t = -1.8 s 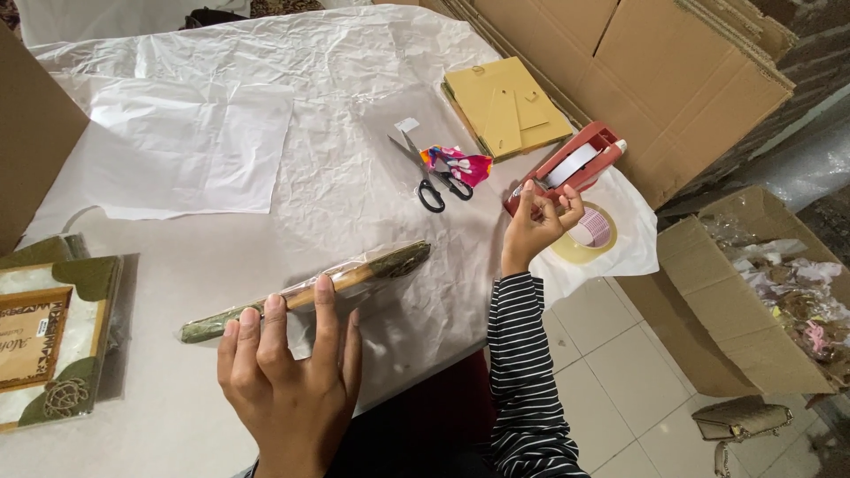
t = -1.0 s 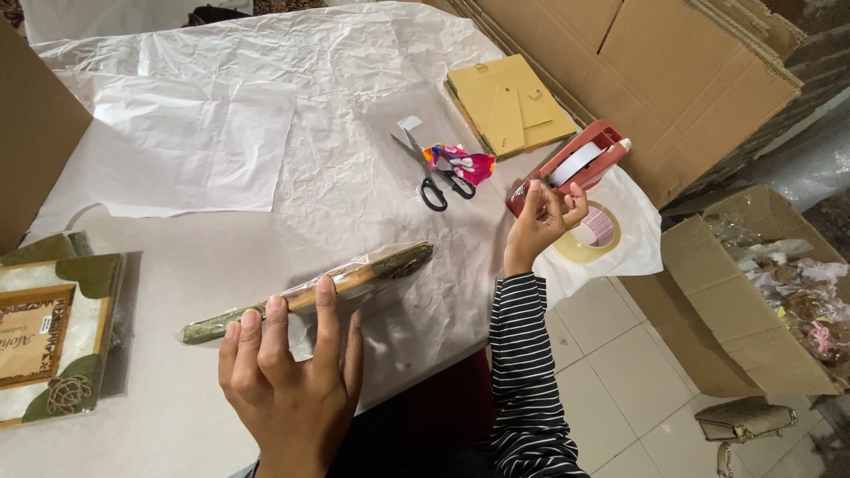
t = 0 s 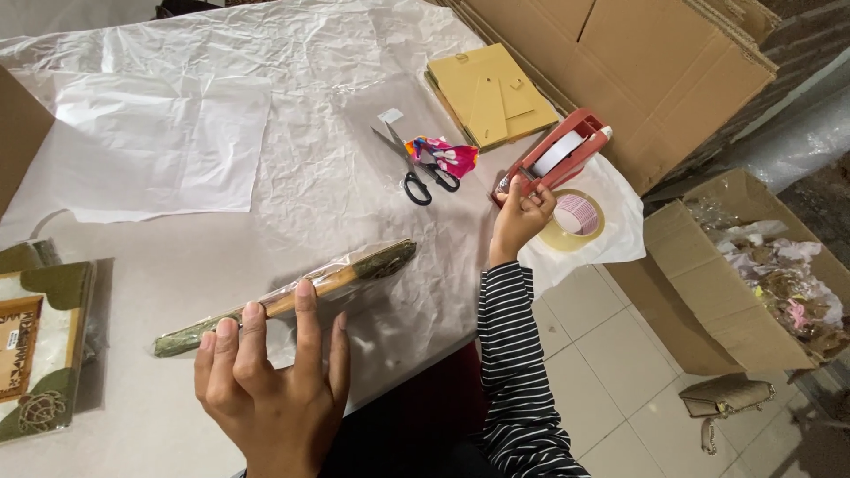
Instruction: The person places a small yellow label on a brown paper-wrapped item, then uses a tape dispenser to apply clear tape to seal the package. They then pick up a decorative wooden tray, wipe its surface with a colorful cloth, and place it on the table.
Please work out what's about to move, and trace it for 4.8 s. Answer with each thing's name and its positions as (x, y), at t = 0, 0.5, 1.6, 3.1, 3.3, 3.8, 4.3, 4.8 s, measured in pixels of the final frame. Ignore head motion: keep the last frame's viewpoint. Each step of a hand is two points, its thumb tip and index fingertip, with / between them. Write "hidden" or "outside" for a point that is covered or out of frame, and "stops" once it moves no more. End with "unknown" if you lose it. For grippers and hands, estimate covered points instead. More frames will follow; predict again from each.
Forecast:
left hand: (341, 313)/(305, 290) (341, 313)/(304, 289) (344, 320)/(309, 294) (342, 318)/(306, 295) (343, 318)/(308, 294) (341, 318)/(310, 294) (340, 321)/(311, 294) (324, 340)/(299, 300)
right hand: (518, 177)/(502, 188) (518, 175)/(511, 191) (521, 178)/(514, 187) (524, 180)/(513, 191) (525, 181)/(509, 193) (526, 180)/(511, 188) (523, 188)/(509, 198) (498, 196)/(489, 213)

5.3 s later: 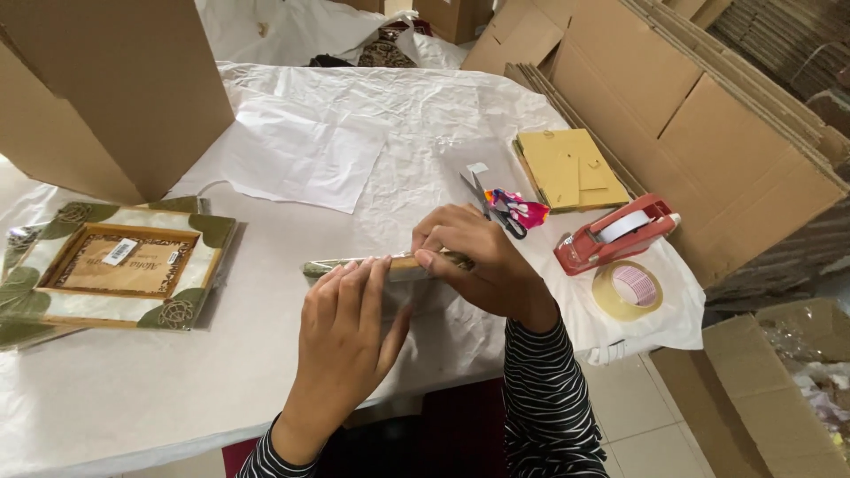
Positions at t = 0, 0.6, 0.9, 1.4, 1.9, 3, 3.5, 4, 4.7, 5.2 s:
plastic-wrapped green and white photo frame: (394, 271) (393, 272) (394, 272) (398, 273) (391, 285) (392, 287) (390, 285) (388, 287) (391, 289) (390, 296)
left hand: (408, 305)/(386, 259) (405, 305)/(373, 260) (397, 290)/(386, 257) (385, 283)/(393, 263) (389, 292)/(390, 283) (381, 300)/(383, 283) (370, 298)/(375, 265) (373, 298)/(372, 255) (371, 297)/(366, 259) (376, 299)/(383, 283)
right hand: (419, 252)/(424, 265) (420, 233)/(422, 250) (418, 225)/(422, 240) (421, 231)/(429, 244) (414, 253)/(424, 261) (404, 270)/(429, 281) (405, 269)/(427, 278) (402, 271)/(423, 279) (408, 256)/(415, 270) (424, 248)/(452, 262)

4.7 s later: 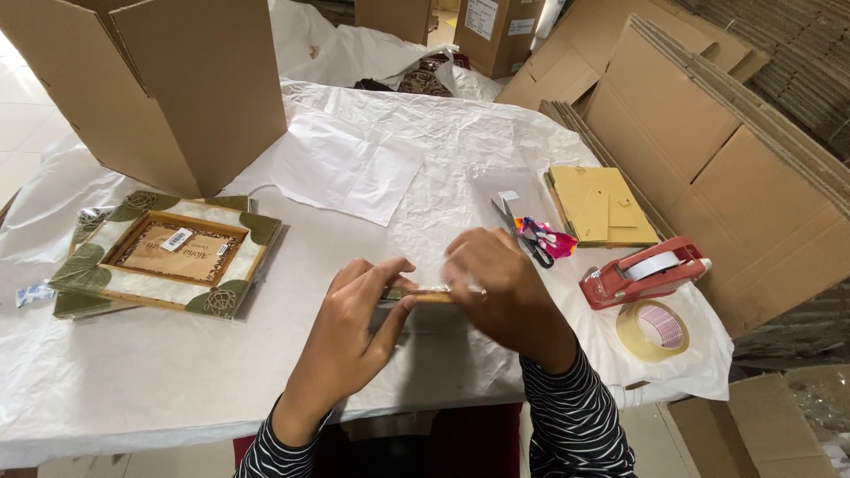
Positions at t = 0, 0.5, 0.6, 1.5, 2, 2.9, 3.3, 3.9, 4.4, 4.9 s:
left hand: (416, 300)/(412, 265) (419, 303)/(425, 289) (420, 300)/(426, 289) (437, 281)/(440, 280) (433, 283)/(436, 287) (431, 283)/(434, 291) (430, 285)/(434, 288) (430, 286)/(434, 290) (429, 284)/(432, 286) (424, 285)/(426, 274)
right hand: (452, 266)/(457, 280) (471, 259)/(494, 275) (468, 268)/(493, 285) (455, 285)/(482, 267) (453, 296)/(481, 273) (451, 284)/(483, 280) (464, 322)/(485, 313) (458, 304)/(492, 310) (448, 303)/(461, 298) (443, 299)/(455, 301)

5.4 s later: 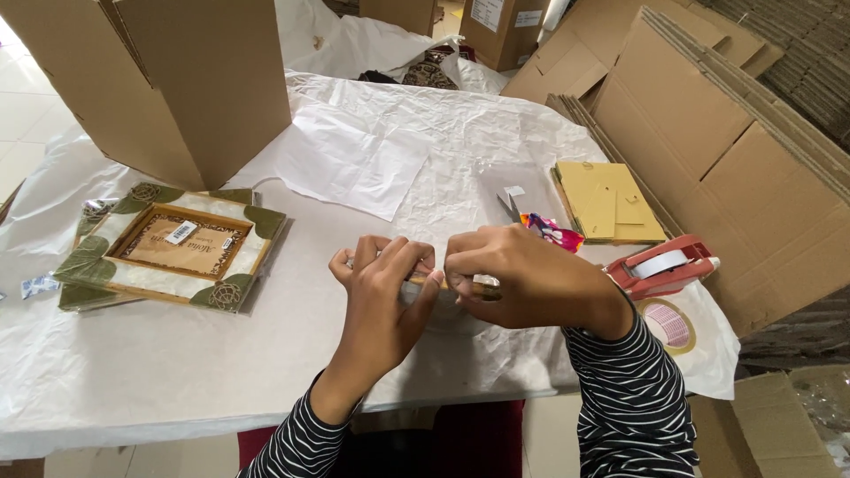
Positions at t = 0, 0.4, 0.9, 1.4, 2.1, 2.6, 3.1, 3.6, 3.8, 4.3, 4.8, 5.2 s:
left hand: (442, 275)/(434, 272) (438, 275)/(438, 271) (437, 275)/(437, 275) (438, 271)/(436, 272) (430, 275)/(440, 278) (444, 286)/(442, 279) (447, 284)/(444, 285) (442, 283)/(442, 284) (444, 286)/(445, 289) (444, 289)/(444, 287) stops
right hand: (460, 291)/(474, 294) (450, 283)/(459, 290) (442, 284)/(456, 290) (445, 283)/(454, 278) (445, 281)/(457, 280) (447, 288)/(466, 280) (456, 292)/(465, 274) (454, 283)/(467, 283) (449, 276)/(473, 281) (463, 246)/(464, 212) (455, 290)/(469, 243) (455, 283)/(468, 258)

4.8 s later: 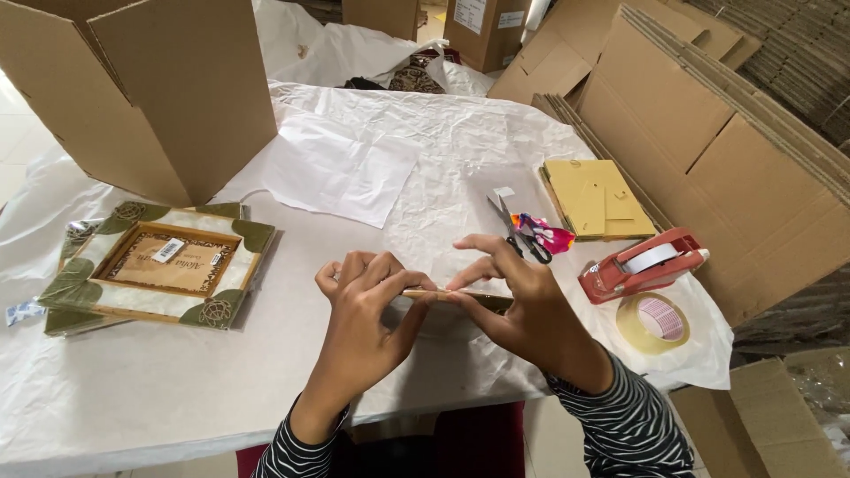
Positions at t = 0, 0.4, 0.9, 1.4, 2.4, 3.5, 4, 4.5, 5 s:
plastic-wrapped green and white photo frame: (425, 297) (422, 296) (424, 299) (425, 301) (433, 281) (434, 278) (481, 369) (487, 369) (289, 262)
left hand: (434, 297)/(433, 291) (433, 293)/(432, 291) (433, 292)/(438, 287) (431, 295)/(446, 285) (424, 277)/(339, 213) (378, 319)/(383, 332) (456, 397)/(463, 391) (448, 384)/(457, 377) (274, 321)/(266, 354)
right hand: (447, 297)/(458, 250) (447, 289)/(459, 264) (444, 287)/(445, 286) (447, 292)/(443, 290) (452, 307)/(478, 275) (438, 324)/(433, 296) (489, 343)/(490, 324) (489, 333)/(491, 321) (437, 319)/(437, 292)

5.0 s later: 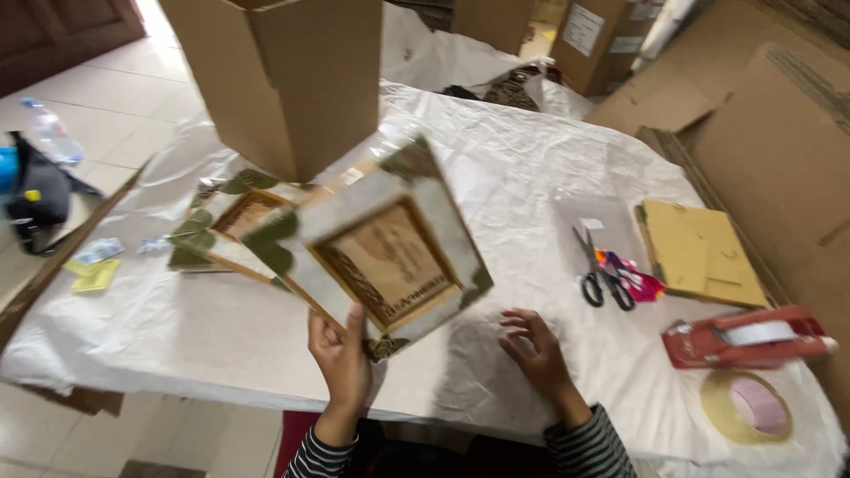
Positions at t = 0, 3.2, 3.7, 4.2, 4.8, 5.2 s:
plastic-wrapped green and white photo frame: (372, 252) (313, 227) stops
green and white photo frame with yellow back: (699, 252) (718, 245) (714, 235) (683, 117) (487, 333) (498, 319)
right hand: (500, 341)/(505, 314) (686, 272)/(722, 286) (694, 249)/(707, 260) (665, 202)/(681, 185) (531, 342)/(533, 346) (534, 326)/(539, 307)

